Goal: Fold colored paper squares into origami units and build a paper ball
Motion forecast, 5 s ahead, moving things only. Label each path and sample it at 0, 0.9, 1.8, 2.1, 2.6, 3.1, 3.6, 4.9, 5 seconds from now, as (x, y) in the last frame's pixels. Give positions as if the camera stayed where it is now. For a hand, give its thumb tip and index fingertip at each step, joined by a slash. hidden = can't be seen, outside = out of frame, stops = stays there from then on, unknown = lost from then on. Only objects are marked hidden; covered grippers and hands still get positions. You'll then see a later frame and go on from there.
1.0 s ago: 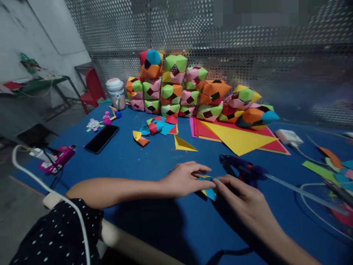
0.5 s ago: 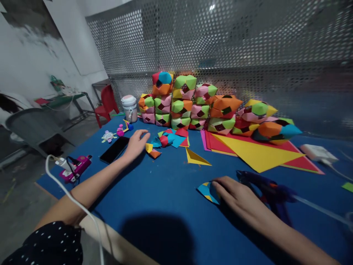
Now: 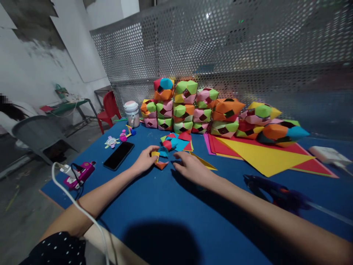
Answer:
yellow, orange and pink origami unit: (158, 160) (167, 183) (175, 179) (175, 178) (177, 182) (183, 205) (185, 207) (165, 171) (166, 167)
blue origami unit: (163, 155) (177, 178) (185, 178) (186, 178) (189, 182) (201, 198) (206, 202) (215, 204) (213, 206)
left hand: (157, 156)/(161, 148) (165, 199)/(176, 163) (180, 185)/(180, 163) (180, 199)/(179, 162) (184, 203)/(188, 171) (188, 207)/(202, 209) (195, 216)/(202, 205) (172, 167)/(176, 161) (184, 185)/(190, 181)
right hand: (176, 164)/(172, 157) (180, 180)/(177, 173) (187, 183)/(187, 175) (187, 183)/(187, 176) (194, 189)/(189, 178) (213, 210)/(200, 195) (212, 209)/(205, 200) (221, 200)/(215, 199) (219, 202)/(212, 201)

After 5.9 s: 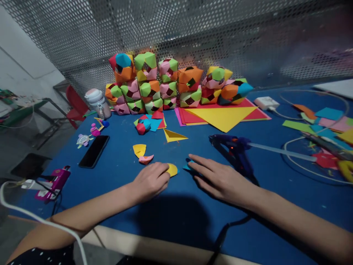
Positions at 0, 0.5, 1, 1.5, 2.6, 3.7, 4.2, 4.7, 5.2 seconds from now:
yellow and blue origami unit: (172, 170) (173, 170) (174, 169) (177, 172) (174, 175) (173, 174) (175, 161) (183, 151) (183, 155)
yellow, orange and pink origami unit: (142, 154) (142, 154) (142, 154) (142, 154) (142, 154) (142, 154) (142, 154) (148, 159) (163, 171)
blue origami unit: (188, 169) (190, 169) (191, 170) (192, 171) (187, 176) (185, 178) (190, 169) (196, 159) (194, 163)
left hand: (168, 180)/(170, 180) (174, 176)/(176, 167) (172, 172)/(174, 166) (175, 175)/(177, 170) (175, 177)/(178, 168) (170, 180)/(176, 167) (142, 162)/(134, 138) (153, 168)/(150, 145) (169, 182)/(168, 164)
right hand: (198, 177)/(187, 166) (194, 175)/(188, 164) (196, 178)/(188, 165) (195, 180)/(186, 166) (194, 183)/(185, 169) (192, 183)/(183, 171) (198, 170)/(190, 164) (202, 166)/(200, 155) (200, 177)/(194, 165)

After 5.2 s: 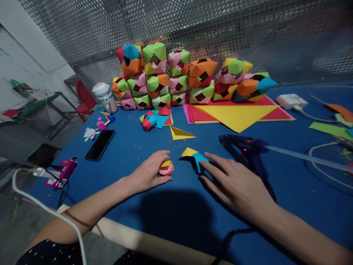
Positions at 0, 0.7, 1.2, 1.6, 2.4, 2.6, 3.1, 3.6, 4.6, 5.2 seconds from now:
yellow and blue origami unit: (189, 153) (189, 162) stops
yellow, orange and pink origami unit: (166, 168) (171, 179) (177, 174) (178, 176) (177, 171) (178, 173) (176, 173) (175, 171) (177, 168) (176, 176)
left hand: (172, 180)/(172, 161) (185, 192)/(174, 170) (175, 182)/(181, 167) (176, 180)/(184, 166) (172, 178)/(178, 162) (171, 178)/(177, 162) (166, 173)/(176, 161) (167, 177)/(177, 162) (173, 180)/(177, 164) (178, 191)/(180, 172)
right hand: (206, 177)/(200, 164) (186, 192)/(182, 176) (186, 185)/(183, 174) (187, 184)/(185, 175) (190, 180)/(191, 171) (189, 181)/(189, 173) (187, 181)/(188, 174) (187, 180)/(188, 174) (188, 176)/(189, 171) (186, 187)/(185, 178)

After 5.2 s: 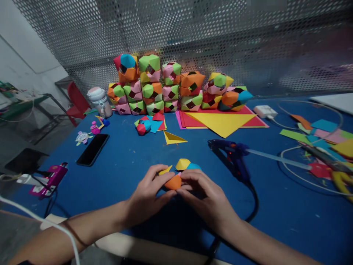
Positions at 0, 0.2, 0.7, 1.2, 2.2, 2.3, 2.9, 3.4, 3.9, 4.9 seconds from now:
yellow and blue origami unit: (183, 164) (183, 164) (183, 164) (183, 164) (183, 164) (183, 164) (184, 169) (179, 167) (175, 172) (177, 168)
yellow, orange and pink origami unit: (171, 179) (171, 177) (170, 175) (170, 178) (160, 174) (160, 174) (159, 173) (160, 174) (161, 177) (159, 174)
blue origami unit: (194, 167) (194, 167) (194, 167) (194, 167) (194, 167) (194, 167) (192, 177) (186, 183) (183, 188) (184, 184)
left hand: (173, 193)/(175, 175) (169, 188)/(171, 168) (170, 181)/(167, 160) (175, 187)/(168, 161) (163, 183)/(168, 164) unknown
right hand: (180, 189)/(179, 180) (180, 188)/(180, 180) (181, 186)/(183, 178) (179, 190)/(181, 180) (203, 186)/(182, 163) (201, 187)/(181, 163) (195, 188)/(180, 161) (193, 189)/(183, 162) (194, 192)/(180, 170) (192, 189)/(184, 166)

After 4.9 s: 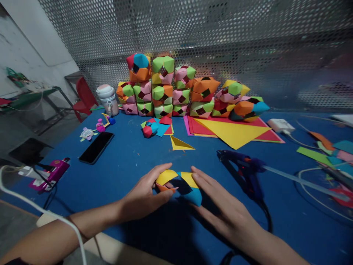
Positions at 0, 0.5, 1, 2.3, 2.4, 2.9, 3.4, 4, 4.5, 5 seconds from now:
yellow and blue origami unit: (189, 180) (187, 181) (187, 183) (185, 182) (185, 182) (187, 189) (189, 183) (188, 182) (185, 183) (184, 182)
yellow, orange and pink origami unit: (165, 182) (166, 182) (165, 183) (166, 182) (166, 182) (171, 188) (170, 187) (169, 186) (169, 186) (166, 184)
blue origami unit: (194, 197) (192, 199) (192, 200) (191, 201) (193, 203) (189, 205) (193, 199) (193, 200) (191, 201) (189, 200)
left hand: (175, 190)/(172, 164) (174, 192)/(174, 165) (173, 192)/(175, 168) (176, 191)/(172, 168) (175, 190)/(172, 167) (174, 200)/(178, 175) (173, 198)/(177, 175) (173, 196)/(177, 175) (175, 197)/(176, 172) (175, 194)/(173, 168)
right hand: (200, 202)/(194, 177) (201, 203)/(193, 179) (200, 204)/(192, 180) (195, 207)/(193, 180) (195, 209)/(192, 180) (195, 199)/(190, 183) (197, 190)/(193, 177) (196, 189)/(192, 179) (192, 189)/(188, 179) (193, 194)/(186, 177)

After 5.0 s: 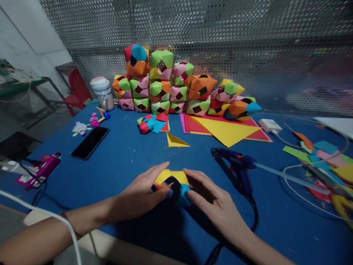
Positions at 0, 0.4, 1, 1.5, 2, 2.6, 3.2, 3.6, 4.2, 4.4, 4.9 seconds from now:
yellow and blue origami unit: (179, 177) (176, 180) (177, 182) (174, 180) (172, 181) (175, 177) (177, 177) (174, 170) (170, 167) (171, 168) (171, 169)
yellow, orange and pink origami unit: (162, 180) (160, 176) (162, 181) (159, 176) (158, 179) (160, 181) (160, 186) (157, 182) stops
blue origami unit: (184, 195) (175, 196) (171, 195) (172, 193) (169, 194) (173, 187) (174, 191) stops
left hand: (170, 189)/(169, 164) (172, 184)/(168, 168) (169, 178)/(167, 172) (166, 177)/(169, 169) (170, 185)/(168, 174) (174, 179)/(174, 165) (174, 179)/(174, 169) (169, 173)/(167, 164) (166, 170)/(164, 161) (166, 172)/(165, 163) (167, 173)/(166, 164)
right hand: (188, 190)/(181, 173) (186, 199)/(179, 173) (182, 209)/(171, 188) (185, 204)/(176, 180) (181, 199)/(173, 176) (177, 191)/(179, 168) (179, 191)/(175, 174) (180, 187)/(179, 186) (184, 186)/(177, 187) (184, 186)/(179, 189) (182, 186)/(178, 191)

